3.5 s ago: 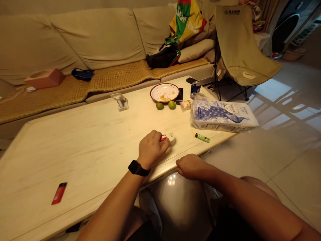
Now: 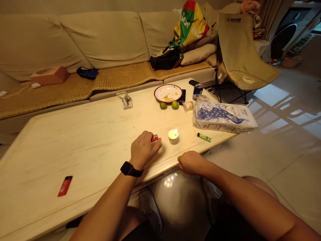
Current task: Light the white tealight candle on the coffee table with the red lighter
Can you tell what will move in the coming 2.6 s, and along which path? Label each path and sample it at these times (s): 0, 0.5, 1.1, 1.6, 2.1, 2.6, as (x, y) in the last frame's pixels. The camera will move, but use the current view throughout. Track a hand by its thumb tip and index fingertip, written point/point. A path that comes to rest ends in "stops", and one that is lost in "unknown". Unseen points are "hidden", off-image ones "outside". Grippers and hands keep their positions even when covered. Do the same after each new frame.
red lighter: (154, 139) (157, 138) (168, 136) (170, 135) (163, 136) (155, 137)
left hand: (159, 138)/(154, 141) (161, 138)/(156, 141) (170, 136)/(166, 138) (172, 136)/(168, 138) (167, 136)/(162, 138) (160, 137)/(155, 140)

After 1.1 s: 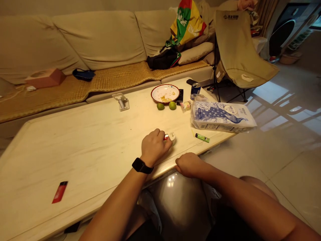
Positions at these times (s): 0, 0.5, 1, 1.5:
red lighter: (165, 137) (168, 137) (160, 137) (152, 139)
left hand: (168, 138)/(163, 140) (169, 138)/(166, 139) (164, 137)/(159, 140) (157, 139)/(152, 142)

